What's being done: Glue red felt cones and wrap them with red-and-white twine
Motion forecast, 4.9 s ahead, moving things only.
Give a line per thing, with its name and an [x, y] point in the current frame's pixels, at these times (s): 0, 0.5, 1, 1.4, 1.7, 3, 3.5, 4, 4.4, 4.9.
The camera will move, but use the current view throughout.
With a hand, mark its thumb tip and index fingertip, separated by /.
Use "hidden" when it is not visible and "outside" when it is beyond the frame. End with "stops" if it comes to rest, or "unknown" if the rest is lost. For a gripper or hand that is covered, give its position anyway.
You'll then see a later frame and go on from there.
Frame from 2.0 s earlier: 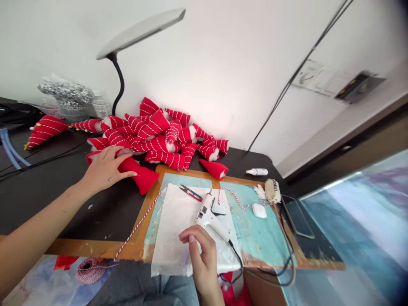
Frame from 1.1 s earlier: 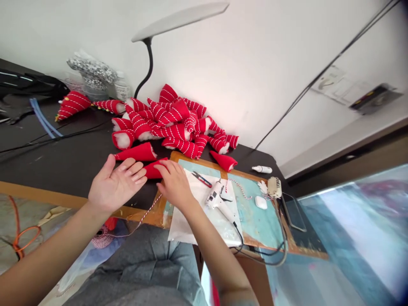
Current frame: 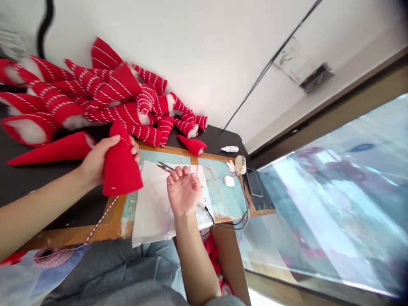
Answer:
red felt cone: [121, 163] [129, 179] [132, 189] [133, 192] [144, 189] [130, 164] [128, 164] [130, 190] stops
white hot glue gun: [201, 199] [201, 199] [201, 199] [189, 187] [187, 186] [167, 202] [174, 198] [168, 199] stops
left hand: [127, 137]/[131, 148] [133, 149]/[142, 162] [138, 161]/[145, 171] [144, 164]/[150, 174] [146, 167]/[150, 170] [139, 164]/[146, 158] [141, 163]/[141, 156] [143, 167]/[139, 164] [141, 166]/[140, 165] [139, 164]/[140, 164]
right hand: [190, 171]/[185, 175] [193, 171]/[188, 178] [190, 173]/[187, 183] [193, 197]/[195, 183] [192, 198]/[190, 185] [159, 208]/[163, 213] [166, 202]/[166, 208] [160, 203]/[159, 207] stops

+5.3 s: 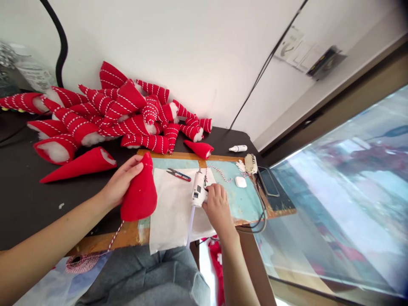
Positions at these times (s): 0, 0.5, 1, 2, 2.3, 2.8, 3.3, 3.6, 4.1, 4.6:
red felt cone: [140, 192] [166, 239] [178, 232] [167, 232] [166, 230] [165, 230] [163, 232] [165, 223] [166, 226] [165, 232]
red-and-white twine: [115, 235] [115, 235] [126, 218] [156, 202] [153, 200] [134, 226] [148, 201] [147, 208] [148, 207] [148, 211]
left hand: [148, 163]/[144, 166] [166, 208]/[165, 201] [152, 184]/[142, 186] [160, 200]/[153, 207] [156, 194]/[149, 205] [156, 195]/[148, 196] [156, 196]/[149, 190] [156, 210]/[149, 199] [153, 210]/[149, 198] [158, 216]/[155, 185]
right hand: [208, 200]/[203, 192] [164, 228]/[172, 198] [174, 219]/[183, 209] [160, 224]/[170, 209] [159, 223]/[168, 210] [159, 224]/[166, 210] [157, 227]/[162, 212] [168, 219]/[164, 206] [157, 223]/[162, 215] [161, 219]/[157, 211]

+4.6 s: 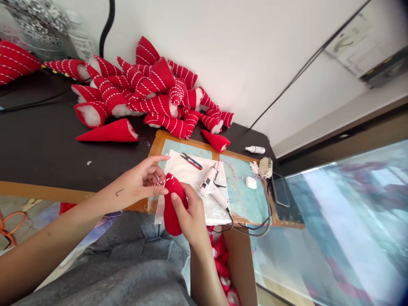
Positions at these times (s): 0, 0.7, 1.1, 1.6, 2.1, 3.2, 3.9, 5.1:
red felt cone: [173, 205] [167, 209] [163, 210] [165, 205] [167, 206] [166, 207] [168, 215] outside
red-and-white twine: [162, 182] [159, 181] [159, 183] [161, 178] [153, 180] [155, 191] [149, 188] outside
left hand: [170, 188]/[170, 161] [159, 180]/[157, 184] [166, 184]/[168, 180] [160, 177]/[172, 172] [167, 177]/[168, 171] [169, 199]/[166, 191] [158, 191]/[164, 187] outside/[141, 285]
right hand: [172, 192]/[169, 185] [167, 193]/[167, 188] [167, 194]/[160, 190] [163, 192]/[163, 185] [161, 192]/[161, 185] [167, 184]/[164, 181] [170, 197]/[163, 202] [142, 304]/[132, 294]

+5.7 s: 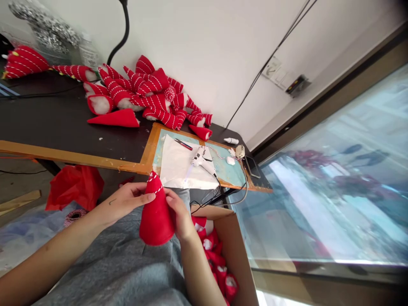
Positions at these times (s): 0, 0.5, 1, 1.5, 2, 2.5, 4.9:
red felt cone: [156, 212] [158, 193] [165, 185] [156, 184] [158, 177] [156, 186] [162, 183]
red-and-white twine: [154, 192] [156, 177] [152, 176] [149, 176] [141, 176] [149, 180] [152, 184]
left hand: [160, 193]/[163, 193] [162, 176]/[164, 178] unknown
right hand: [160, 201]/[158, 192] [163, 185]/[158, 183] [167, 179]/[161, 181] [164, 180]/[158, 175] [154, 187]/[163, 174] [159, 188]/[157, 178] [166, 185]/[156, 180]

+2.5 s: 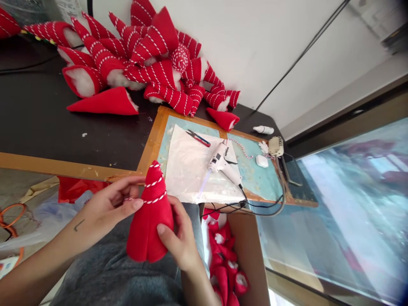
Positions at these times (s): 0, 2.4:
red felt cone: [152, 217] [160, 212]
left hand: [144, 197]/[146, 186] [157, 204]/[160, 196]
right hand: [154, 225]/[156, 199] [165, 224]/[155, 202]

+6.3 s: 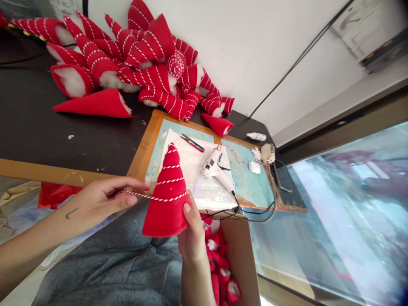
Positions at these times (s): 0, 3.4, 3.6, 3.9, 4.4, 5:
red felt cone: [168, 196] [173, 174] [173, 175] [170, 175] [174, 186] [173, 197]
red-and-white twine: [142, 196] hidden [146, 194] [148, 194] [148, 205] [148, 206]
right hand: [183, 202]/[176, 198] [174, 196]/[184, 187] [179, 200]/[184, 187] [179, 198]/[172, 188] [172, 196]/[174, 181] [190, 205]/[175, 190]

